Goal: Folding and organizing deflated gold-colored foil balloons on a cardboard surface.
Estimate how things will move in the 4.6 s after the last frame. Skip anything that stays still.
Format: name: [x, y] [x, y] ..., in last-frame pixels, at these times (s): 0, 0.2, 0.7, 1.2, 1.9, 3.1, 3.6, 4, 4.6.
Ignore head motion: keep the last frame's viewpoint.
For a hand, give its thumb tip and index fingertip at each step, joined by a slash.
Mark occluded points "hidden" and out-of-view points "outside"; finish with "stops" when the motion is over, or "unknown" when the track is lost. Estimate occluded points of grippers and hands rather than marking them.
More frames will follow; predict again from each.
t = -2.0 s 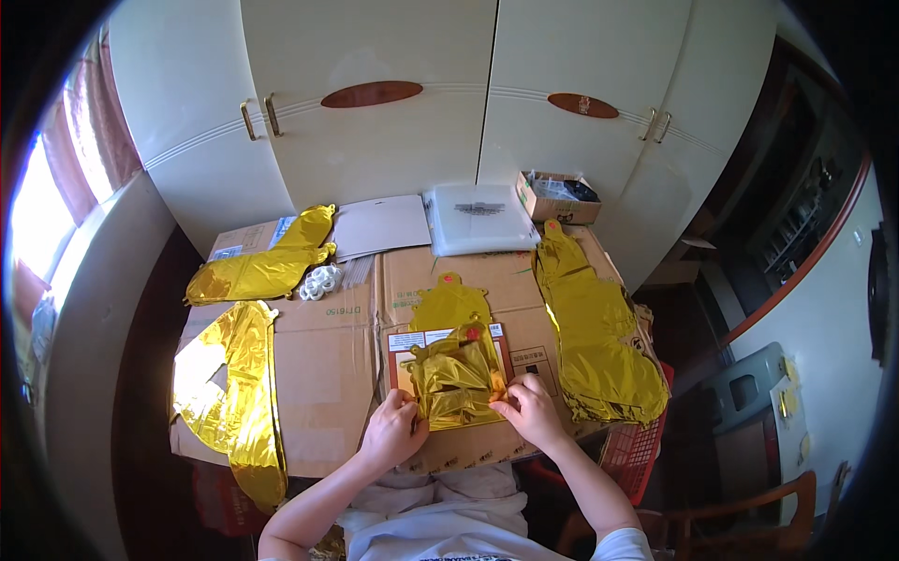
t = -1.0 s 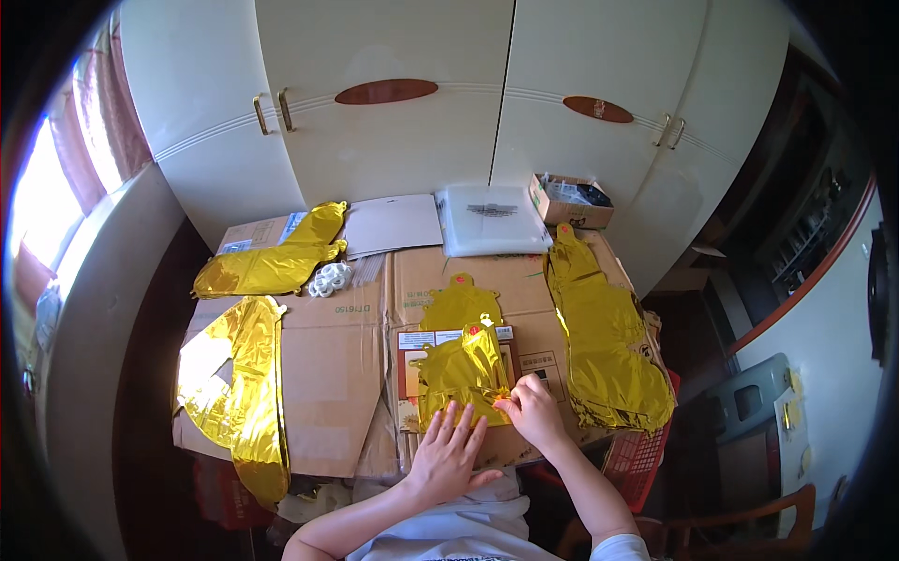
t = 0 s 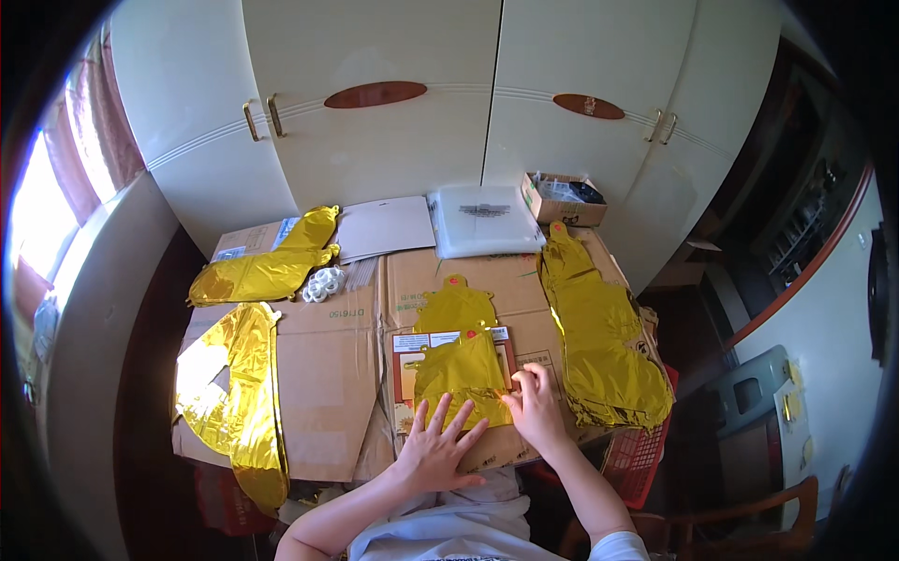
FALL printed card: [454, 369] [454, 369] [454, 369] [454, 369] [455, 377] [527, 304] stops
left hand: [484, 479]/[486, 419] [483, 480]/[485, 419] [481, 481]/[486, 421] [471, 458]/[463, 400] [496, 485]/[483, 424] [496, 484]/[490, 424] stops
right hand: [504, 394]/[515, 386] [481, 444]/[483, 416] [489, 426]/[494, 397] [494, 425]/[495, 397] [501, 342]/[512, 317] [497, 359]/[492, 336] [436, 348]/[431, 339] [419, 345]/[422, 328] [425, 341]/[427, 329]

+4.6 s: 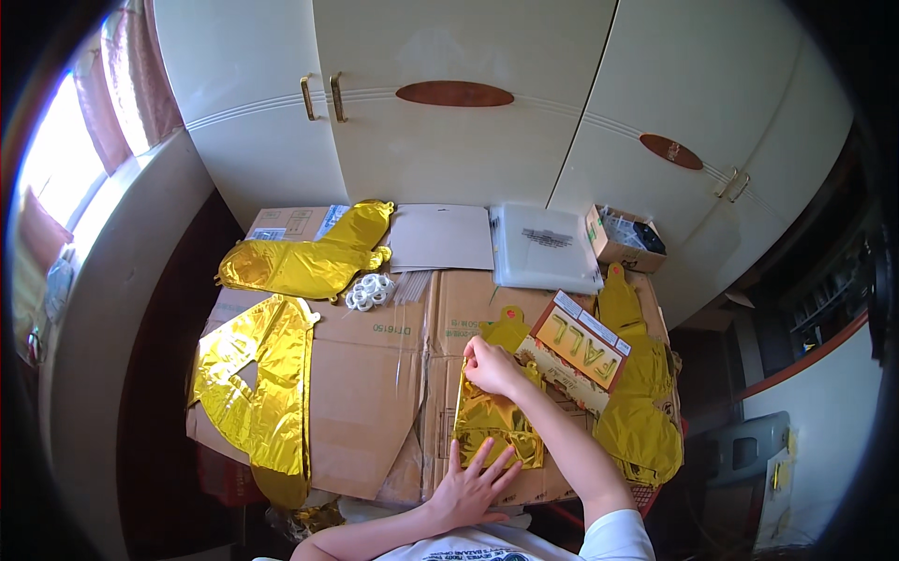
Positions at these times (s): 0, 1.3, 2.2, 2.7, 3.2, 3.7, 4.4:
left hand: [503, 518]/[518, 464] [504, 517]/[520, 463] [504, 516]/[511, 462] [519, 509]/[533, 456] stops
right hand: [467, 366]/[470, 354] [464, 358]/[471, 350] [545, 413]/[535, 404] [544, 414]/[534, 406] [542, 410]/[536, 394] [468, 431]/[449, 419] [495, 419]/[488, 390]

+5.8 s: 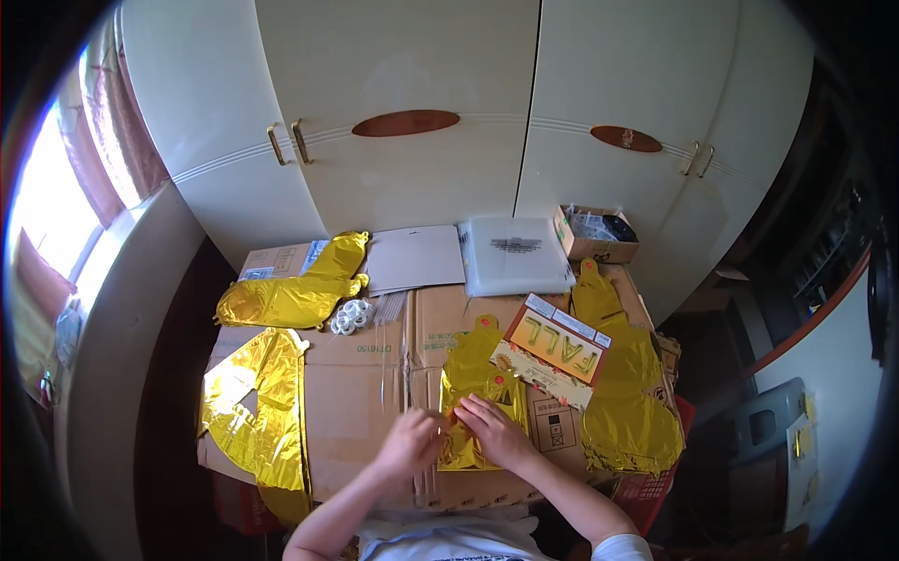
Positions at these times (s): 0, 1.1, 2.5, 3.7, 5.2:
left hand: [440, 441]/[445, 427] [442, 407]/[441, 376] [443, 433]/[443, 371] [440, 459]/[455, 387] [447, 389]/[431, 335]

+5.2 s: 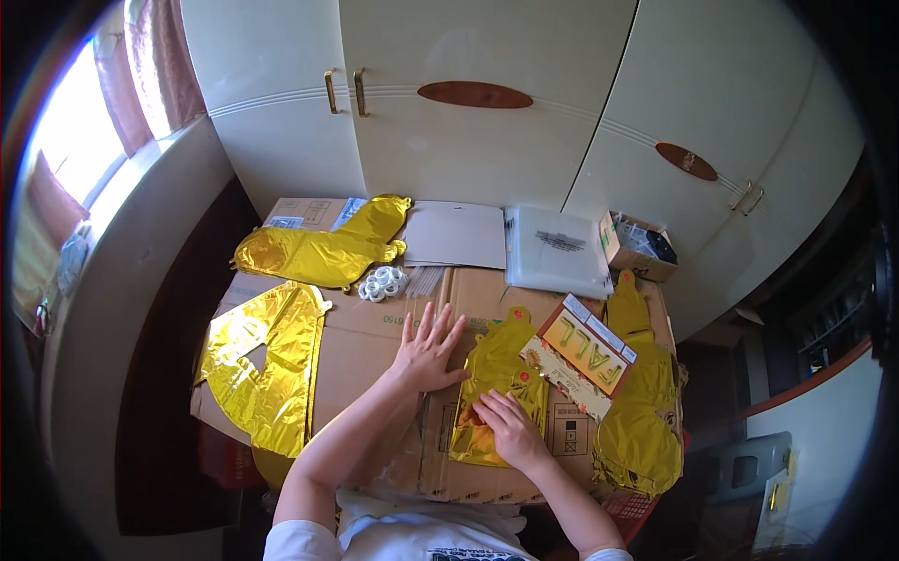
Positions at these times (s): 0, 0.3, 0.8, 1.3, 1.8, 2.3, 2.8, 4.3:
FALL printed card: [579, 355] [579, 355] [579, 355] [579, 355] [579, 355] [579, 355] [589, 342] [597, 334]
left hand: [468, 376]/[461, 317] [466, 363]/[462, 312] [460, 435]/[467, 407] [488, 506]/[491, 454] [486, 509]/[499, 462] stops
right hand: [492, 421]/[478, 404] [493, 421]/[477, 404] [491, 423]/[476, 403] [488, 422]/[475, 401] [538, 455]/[537, 439] [555, 433]/[563, 408] [589, 389]/[581, 364] [583, 376]/[580, 342]

